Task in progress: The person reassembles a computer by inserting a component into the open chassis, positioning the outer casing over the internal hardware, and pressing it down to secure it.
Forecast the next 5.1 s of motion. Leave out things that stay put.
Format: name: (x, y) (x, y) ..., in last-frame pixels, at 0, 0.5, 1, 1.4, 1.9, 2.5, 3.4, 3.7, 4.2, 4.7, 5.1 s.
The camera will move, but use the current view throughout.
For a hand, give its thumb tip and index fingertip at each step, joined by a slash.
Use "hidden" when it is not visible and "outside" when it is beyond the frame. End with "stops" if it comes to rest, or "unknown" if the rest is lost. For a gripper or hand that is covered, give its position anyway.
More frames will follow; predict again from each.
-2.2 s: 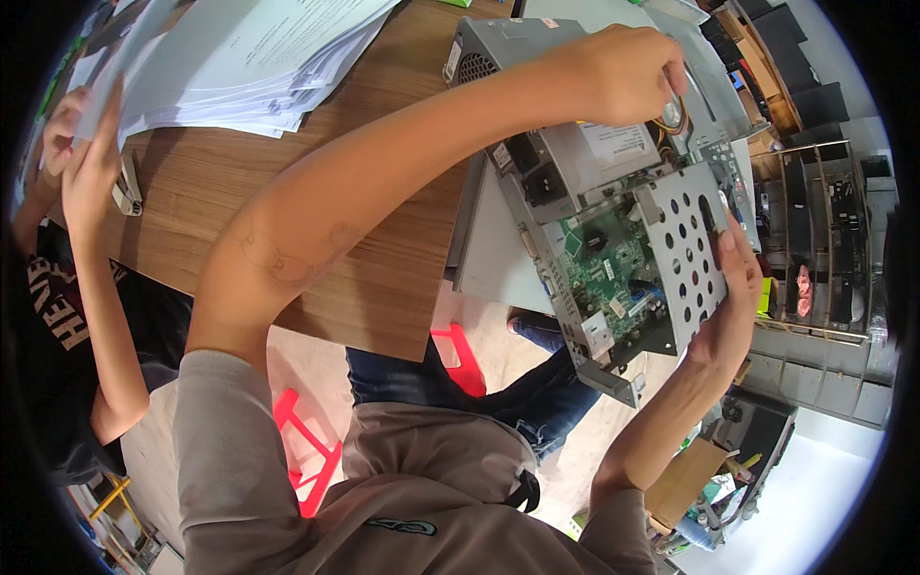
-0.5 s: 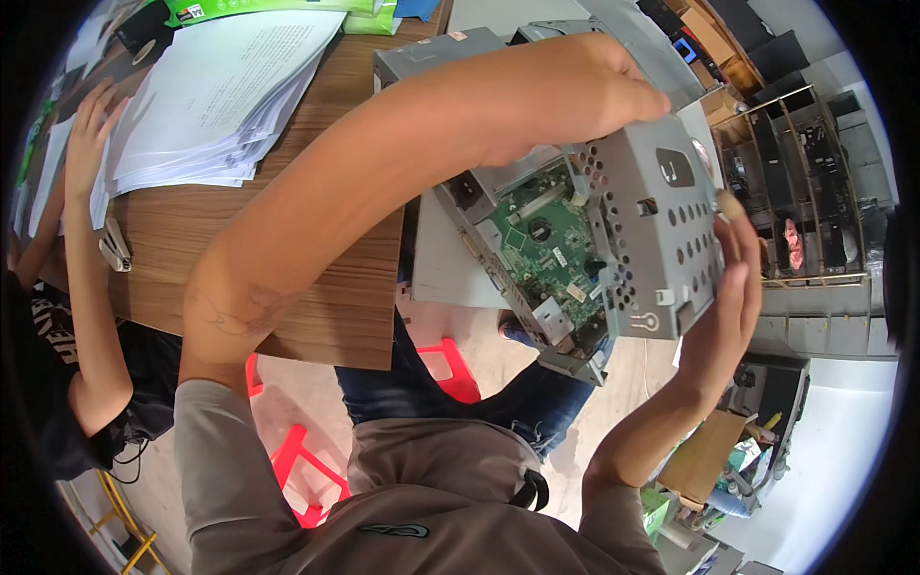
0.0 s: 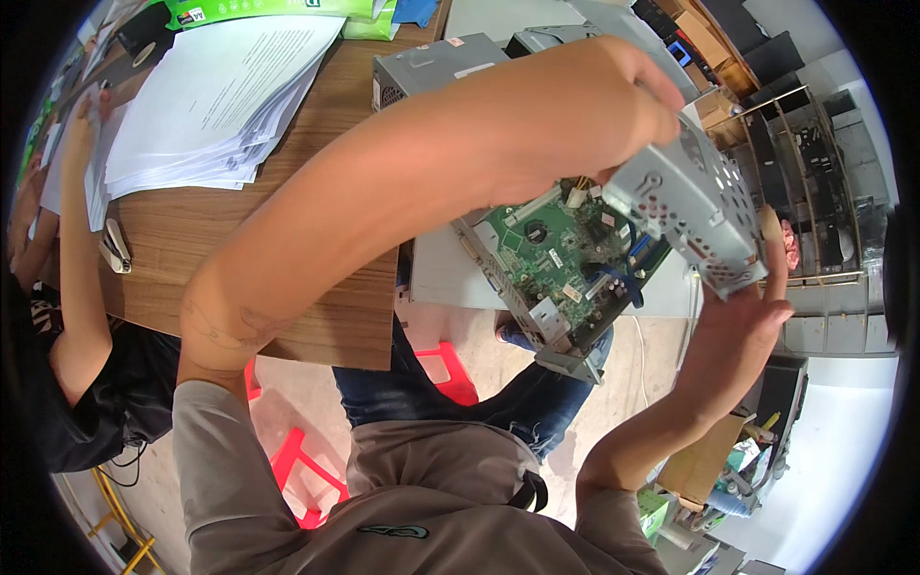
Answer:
perforated metal drive cage: (690, 208) (654, 255) (604, 249) (598, 171) (591, 163) (624, 206) (574, 269) (580, 264) (576, 232) (568, 232) (573, 227)
left hand: (686, 131)/(674, 123) (579, 39)/(589, 60) (566, 65)/(573, 71) (567, 70)/(571, 75) (568, 71)/(574, 75) (569, 71)/(571, 76) (567, 75)/(571, 80) (569, 77)/(571, 80) (572, 74)/(572, 83) (574, 85)/(572, 91) (580, 82)/(580, 79)
right hand: (798, 301)/(769, 221) (737, 278)/(782, 208) (698, 268)/(706, 222) (680, 179)/(679, 140) (670, 170)/(669, 130) (672, 177)/(662, 137) (633, 300)/(644, 248) (643, 278)/(654, 231) (632, 205)/(625, 169) (624, 200)/(617, 168) (669, 230)/(674, 184)

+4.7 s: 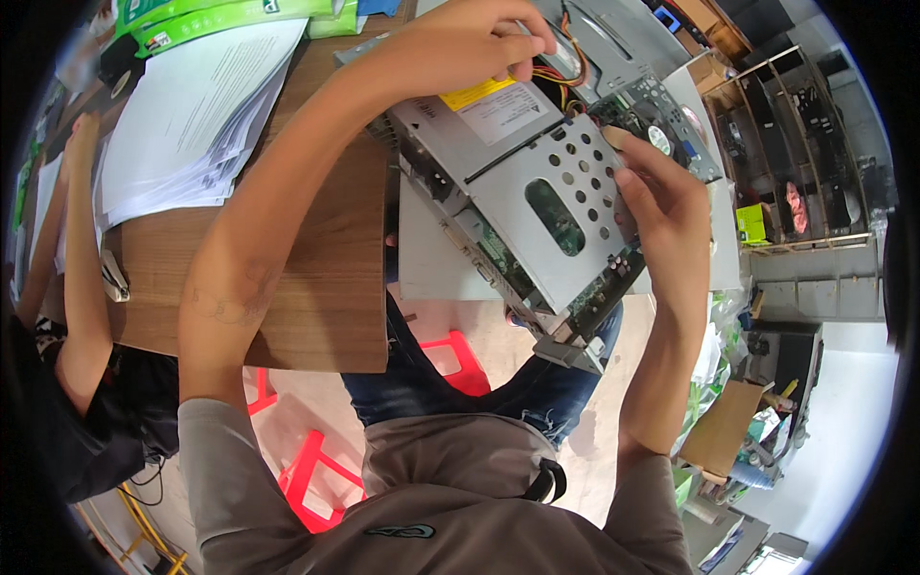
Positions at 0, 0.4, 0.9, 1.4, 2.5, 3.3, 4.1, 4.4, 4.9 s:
perforated metal drive cage: (558, 213) (561, 207) (585, 226) (597, 234) (610, 206) stops
open computer chassis: (539, 144) (539, 144) (539, 144) (539, 144) (577, 152) (546, 132) (585, 108) stops
white computer cover with black front panel: hidden (632, 18) (632, 18) (632, 18) (632, 18) (632, 18) (632, 18) outside (619, 5)
left hand: (548, 54)/(549, 62) (553, 50)/(554, 46) (590, 247)/(640, 199) (607, 253)/(641, 198) (551, 88)/(559, 37) (404, 93)/(402, 66) (462, 111)/(453, 99) (474, 126)/(467, 106) (536, 147)/(529, 111)
right hand: (617, 172)/(607, 139) (668, 202)/(669, 151) (702, 209)/(705, 194) (691, 215)/(697, 200) (679, 216)/(688, 202) (635, 151)/(645, 121) (679, 94)/(684, 60) (655, 56)/(678, 43) (669, 58)/(672, 59)

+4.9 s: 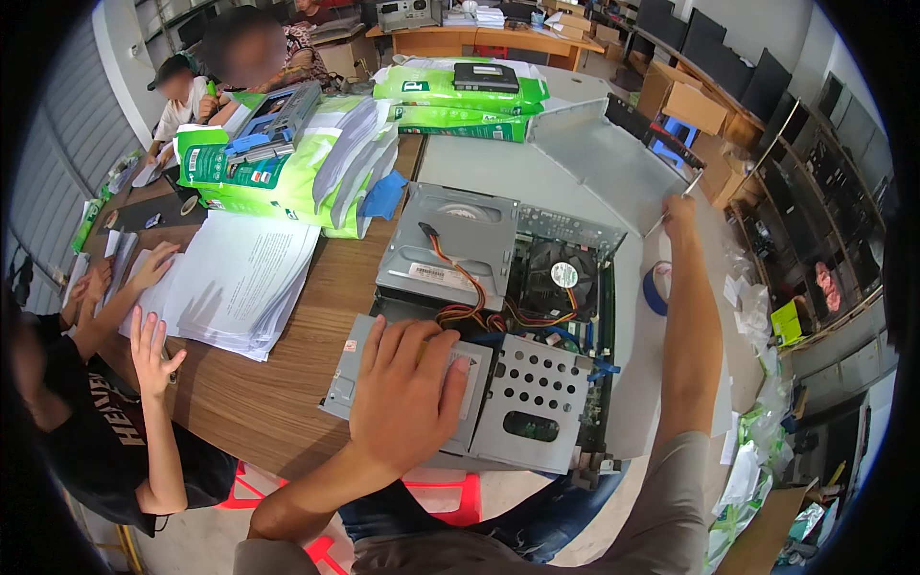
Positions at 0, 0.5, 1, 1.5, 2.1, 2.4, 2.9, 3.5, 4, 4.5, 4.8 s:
white computer cover with black front panel: (615, 155) (623, 181) (641, 169) (622, 135) (563, 115) (551, 110) (549, 137) (508, 254) (518, 308) (517, 269) (523, 254)
left hand: (461, 366)/(459, 336) (455, 361)/(452, 335) (452, 358)/(453, 333) (457, 356)/(454, 331) (360, 8)/(384, 27) outside/(420, 10) (349, 30)/(398, 22) (260, 233)/(338, 187) (254, 300)/(335, 245) (344, 235)/(375, 211) (342, 204)/(375, 199)
right hand: (670, 198)/(673, 198) (697, 197)/(687, 199) (705, 202)/(712, 194) (702, 223)/(748, 171) (654, 212)/(695, 159) (642, 217)/(655, 164) (642, 232)/(643, 210) (630, 295)/(641, 255) (645, 342)/(660, 276) (664, 271)/(646, 247) (668, 258)/(651, 242)

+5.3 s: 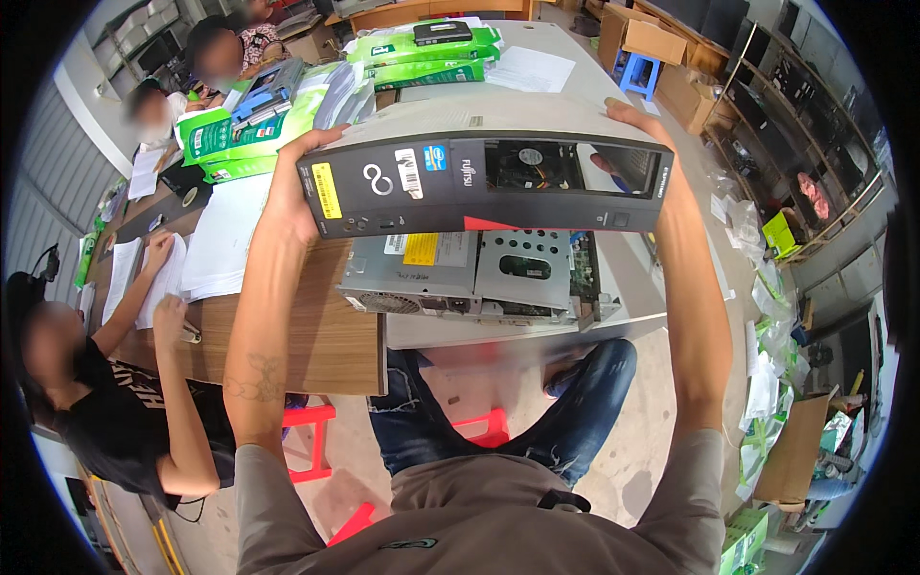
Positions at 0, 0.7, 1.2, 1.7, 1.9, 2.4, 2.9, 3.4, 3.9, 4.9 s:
white computer cover with black front panel: (482, 144) (504, 161) (632, 172) (783, 152) (757, 164) (718, 69) (630, 20) (511, 141) (477, 188) (479, 188)
left hand: (330, 132)/(358, 130) (300, 148)/(328, 114) (376, 49)/outside (711, 288)/(626, 109) (662, 84)/(607, 38) unknown
right hand: (617, 105)/(604, 102) (666, 129)/(650, 103) (780, 318)/(766, 275) (767, 319)/(748, 248) (771, 312)/(755, 231) unknown

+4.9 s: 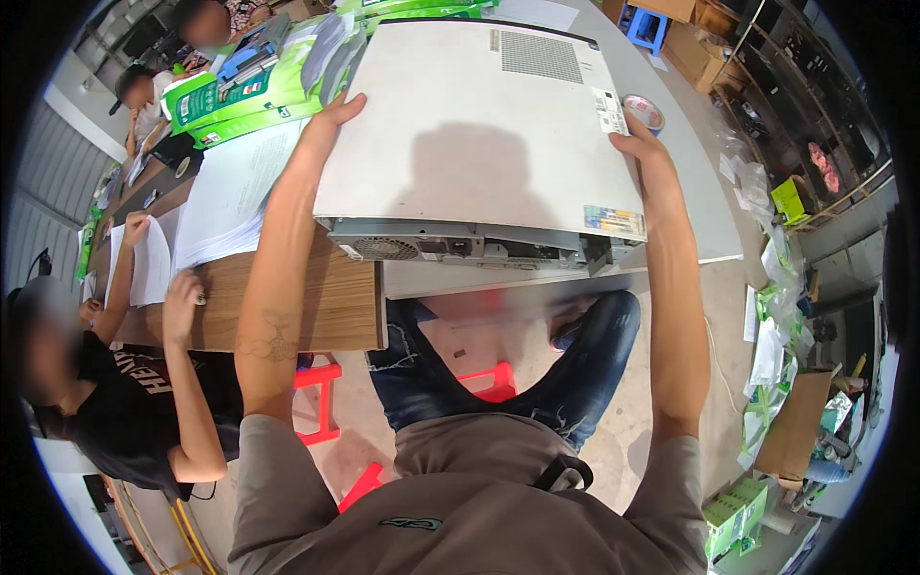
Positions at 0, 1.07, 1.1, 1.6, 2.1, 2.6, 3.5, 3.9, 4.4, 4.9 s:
white computer cover with black front panel: (482, 129) (474, 141) (472, 141) (472, 119) (470, 97) (490, 141) (503, 151) (508, 140) (499, 137) (478, 124)
left hand: (364, 97)/(356, 97) (380, 105)/(379, 113) (381, 106)/(379, 114) (371, 99)/(368, 93) (360, 78)/(373, 89) (355, 104)/(364, 110) (349, 134)/(358, 138) (351, 118)/(365, 123) (338, 113)/(349, 97) (354, 91)/(359, 85)
right hand: (612, 139)/(608, 114) (616, 140)/(611, 117) (615, 141)/(611, 118) (619, 127)/(614, 108) (648, 91)/(632, 84) (633, 123)/(618, 108) (662, 208)/(648, 178) (647, 161)/(625, 137) (651, 185)/(648, 137) (649, 173)/(638, 139)

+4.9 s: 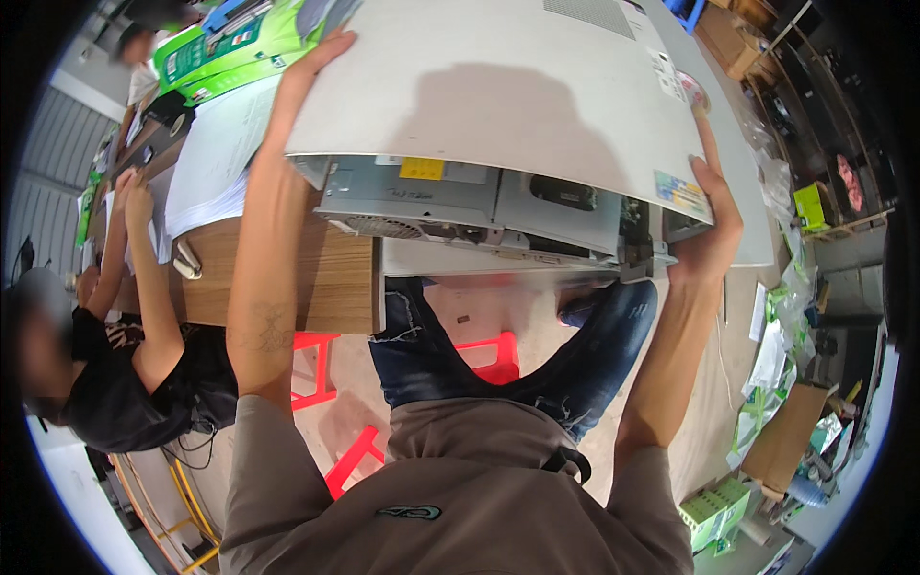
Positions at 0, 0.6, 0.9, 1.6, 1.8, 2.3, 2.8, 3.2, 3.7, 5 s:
open computer chassis: (489, 204) (489, 204) (489, 204) (489, 204) (489, 204) (477, 257) (596, 191) (544, 119) (503, 185) (503, 210)
white computer cover with black front panel: (503, 79) (687, 77) (690, 81) (520, 97) (520, 97) (546, 127) (577, 149) (523, 93) (493, 151) (515, 165)
left hand: (351, 36)/(361, 30) (350, 13)/(364, 28) (347, 13)/(362, 28) (364, 241)/(338, 177) (471, 341)/(450, 274) (364, 247)/(393, 211) (377, 88)/(385, 104) (388, 19)/(391, 44) outside/(421, 16) (386, 366)/(401, 318)
right hand: (702, 166)/(689, 122) (752, 60)/(717, 35) (761, 72)/(726, 45) (706, 146)/(696, 109) (606, 13)/outside (638, 55)/(648, 69) (704, 160)/(702, 170) (633, 222)/(635, 211) (428, 381)/(494, 311) (524, 311)/(564, 276)

